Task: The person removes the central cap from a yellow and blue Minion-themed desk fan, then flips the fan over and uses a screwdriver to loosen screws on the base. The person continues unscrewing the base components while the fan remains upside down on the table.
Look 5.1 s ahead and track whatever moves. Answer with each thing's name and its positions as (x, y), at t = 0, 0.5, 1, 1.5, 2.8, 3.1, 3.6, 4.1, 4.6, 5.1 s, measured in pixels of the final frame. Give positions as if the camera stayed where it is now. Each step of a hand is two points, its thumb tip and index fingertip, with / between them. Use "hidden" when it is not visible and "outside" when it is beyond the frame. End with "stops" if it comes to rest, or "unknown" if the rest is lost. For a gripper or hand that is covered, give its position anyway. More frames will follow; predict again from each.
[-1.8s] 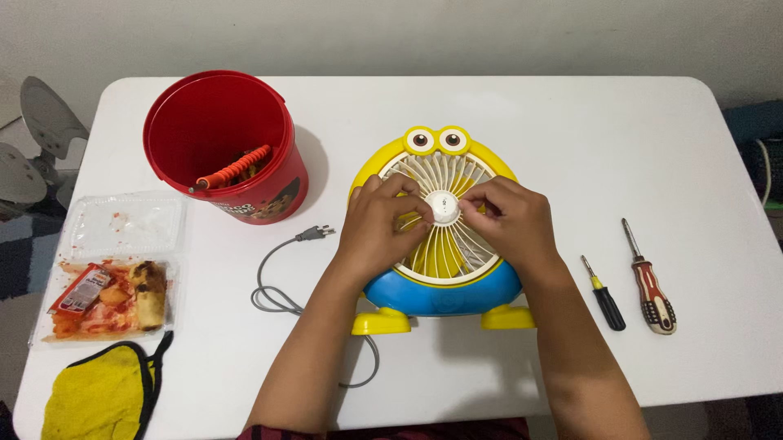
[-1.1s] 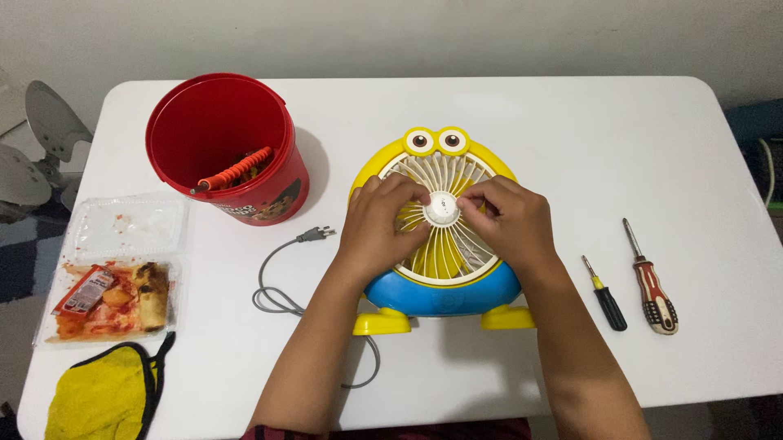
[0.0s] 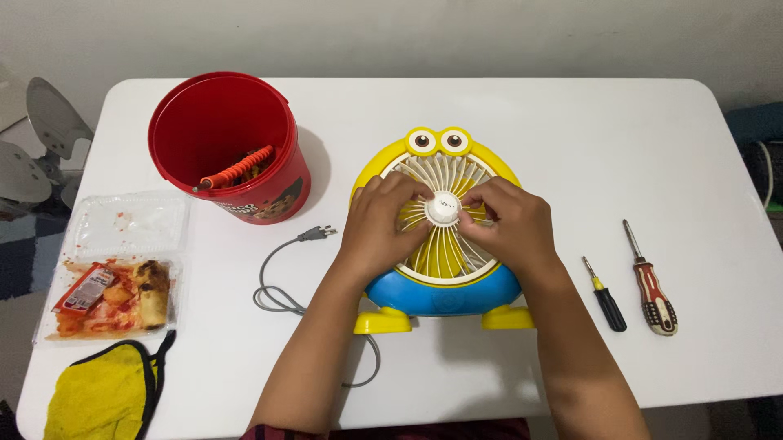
round white fan cap: (443, 208) (441, 208) (439, 210) (437, 218) (446, 211) (446, 207) (505, 178) (570, 222) stops
small black and yellow screwdriver: (606, 298) (606, 298) (606, 298) (606, 298) (606, 298) (606, 298) (606, 298) (606, 298) (606, 298) (605, 266)
left hand: (429, 228)/(428, 198) (428, 228)/(426, 211) (430, 230)/(411, 207) (427, 237)/(414, 212) (429, 237)/(420, 210) (431, 235)/(422, 208) (429, 234)/(423, 210) (419, 233)/(407, 212) (417, 233)/(408, 209) (404, 226)/(392, 200)
right hand: (460, 214)/(468, 203) (453, 218)/(464, 197) (432, 236)/(446, 199) (429, 236)/(420, 205) (463, 218)/(468, 158) (449, 222)/(451, 176) (522, 173)/(510, 150) (570, 221)/(574, 212) (573, 249)/(586, 241) (574, 232)/(570, 234)

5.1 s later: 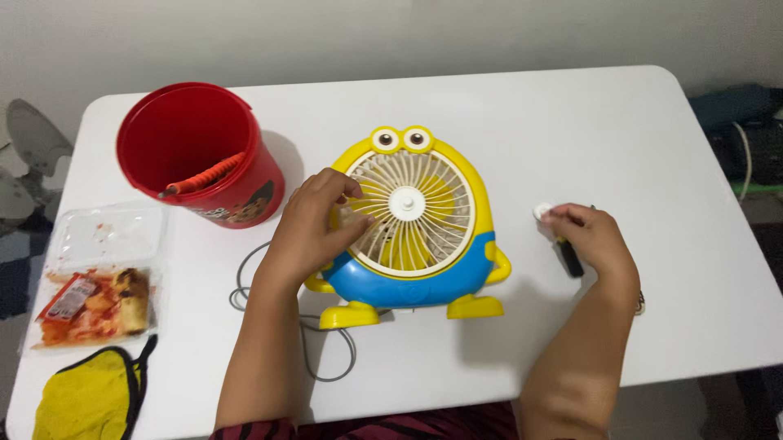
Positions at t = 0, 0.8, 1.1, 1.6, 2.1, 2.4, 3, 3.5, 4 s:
yellow and blue Minion desk fan: (406, 225) (403, 218) (401, 210) (402, 210) (395, 213) (389, 209) (386, 205) (386, 199) (368, 165)
small black and yellow screwdriver: (566, 251) (505, 262) (500, 263) (493, 283) (487, 286) (484, 288) (472, 294) (485, 278) hidden
left hand: (368, 222)/(355, 198) (373, 285)/(364, 229) (325, 324)/(294, 269) (322, 349)/(304, 317) (359, 343)/(321, 290) (344, 316)/(310, 255) (367, 271)/(378, 242) (359, 269)/(362, 234) (303, 263)/(268, 227)
right hand: (548, 220)/(545, 222) (490, 198)/(477, 218) (490, 203)/(473, 198) (482, 209)/(468, 190) (481, 209)/(472, 192) (487, 203)/(473, 189) (496, 190)/(472, 187) (495, 175)/(472, 183) (408, 280)/(409, 233)

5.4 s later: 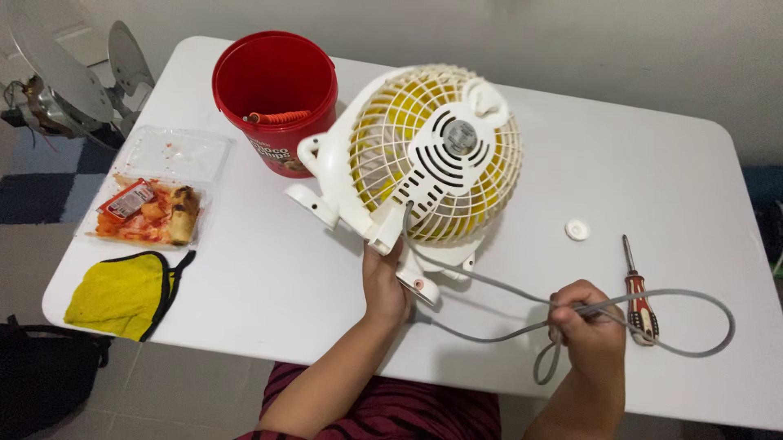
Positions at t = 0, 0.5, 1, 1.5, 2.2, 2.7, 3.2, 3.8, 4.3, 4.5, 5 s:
yellow and blue Minion desk fan: (418, 169) (410, 195) (423, 204) (432, 196) stops
small black and yellow screwdriver: (575, 315) (559, 353) (587, 368) (587, 309) (507, 325) (471, 335) (488, 315) (502, 321) (512, 326) (496, 322) (520, 330)
grey power cord with plug: (587, 312) (578, 319) (607, 309) (582, 304) (451, 318) (440, 302) (420, 308) (450, 303) (457, 304) (443, 300) (434, 307)
left hand: (396, 241)/(391, 217) (404, 247)/(394, 227) (422, 260)/(405, 244) (443, 273)/(445, 275) (386, 293)/(392, 290) (400, 277)/(396, 254) (411, 275)/(400, 276) (431, 345)/(433, 326) (417, 328)/(420, 309) (423, 331)/(415, 303) (436, 367)/(441, 354)
right hand: (558, 308)/(559, 314) (558, 327)/(553, 305) (628, 323)/(601, 298) (569, 315)/(570, 289) (464, 329)/(445, 306) (428, 337)/(405, 306) (444, 320)/(440, 294) (475, 318)/(476, 297) (497, 329)/(507, 305) (479, 321)/(494, 306) (493, 323)/(515, 294)

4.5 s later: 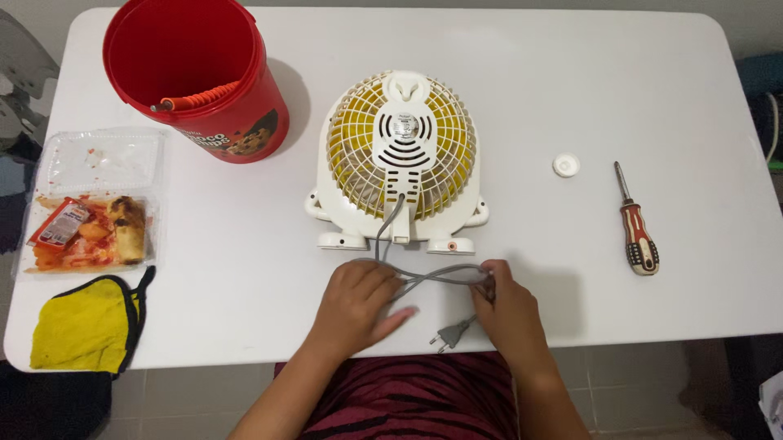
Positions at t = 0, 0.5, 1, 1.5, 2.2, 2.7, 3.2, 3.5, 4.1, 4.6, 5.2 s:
small black and yellow screwdriver: (488, 285) (513, 291) (510, 285) (521, 260) (511, 246) (490, 223) (464, 235) (464, 238) (461, 245) (459, 246) (462, 233)
grey power cord with plug: (426, 276) (419, 285) (403, 271) (406, 278) (403, 256) stops
left hand: (410, 310)/(399, 282) (430, 340)/(434, 327) (414, 300)/(423, 279) (437, 318)/(448, 288) (440, 310)/(442, 256) (439, 308)/(439, 257) (440, 309)/(441, 259) (439, 311)/(440, 260) (438, 311)/(441, 260) (444, 311)/(447, 262) (457, 255)/(460, 210)
right hand: (471, 286)/(484, 268) (484, 288)/(504, 254) (501, 278)/(511, 265) (541, 233)/(535, 230) (522, 242)/(526, 215) (488, 229)/(511, 201) (462, 243)/(481, 220) (459, 247)/(478, 221) (455, 255)/(471, 233) (450, 256)/(463, 234) (447, 244)/(468, 219)

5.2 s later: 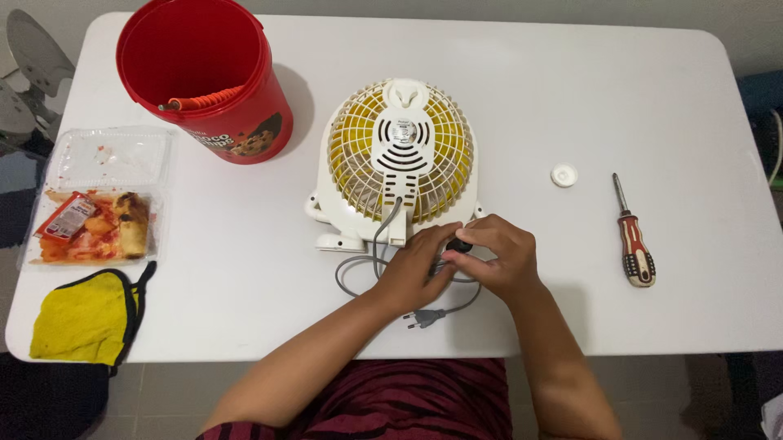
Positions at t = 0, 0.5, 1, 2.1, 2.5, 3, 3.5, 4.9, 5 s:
small black and yellow screwdriver: (456, 247) (463, 245) (469, 251) (468, 253) (468, 250) (465, 256) (447, 266) (453, 253) (453, 251)
left hand: (453, 269)/(456, 223) (448, 261)/(454, 238) (458, 259)/(463, 242) (462, 262)/(463, 248) (460, 260)/(464, 241) (460, 269)/(465, 244) (463, 279)/(455, 259) (449, 262)/(451, 242) (451, 262)/(447, 237)
right hand: (442, 258)/(463, 233) (438, 254)/(480, 233) (453, 253)/(475, 242) (459, 268)/(484, 245) (458, 266)/(492, 253) (466, 271)/(462, 259) (478, 245)/(484, 247) (436, 268)/(461, 243) (442, 261)/(458, 240)

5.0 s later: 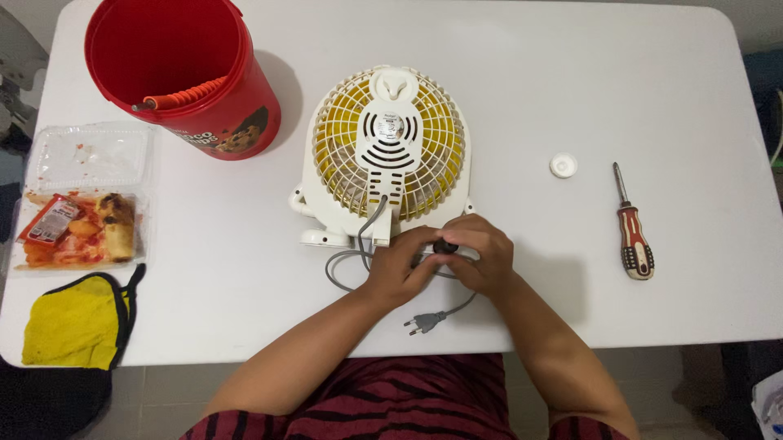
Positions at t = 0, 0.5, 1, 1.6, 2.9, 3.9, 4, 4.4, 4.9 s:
left hand: (444, 257)/(439, 232) (446, 261)/(444, 235) (447, 270)/(446, 224) (431, 300)/(424, 252) (431, 302)/(428, 256) (431, 304)/(423, 244) stops
right hand: (434, 257)/(449, 236) (437, 257)/(448, 236) (432, 256)/(450, 241) (444, 244)/(451, 234) (443, 244)/(457, 230) (435, 248)/(454, 229) (441, 244)/(455, 227) (439, 246)/(461, 228) (449, 245)/(454, 230)

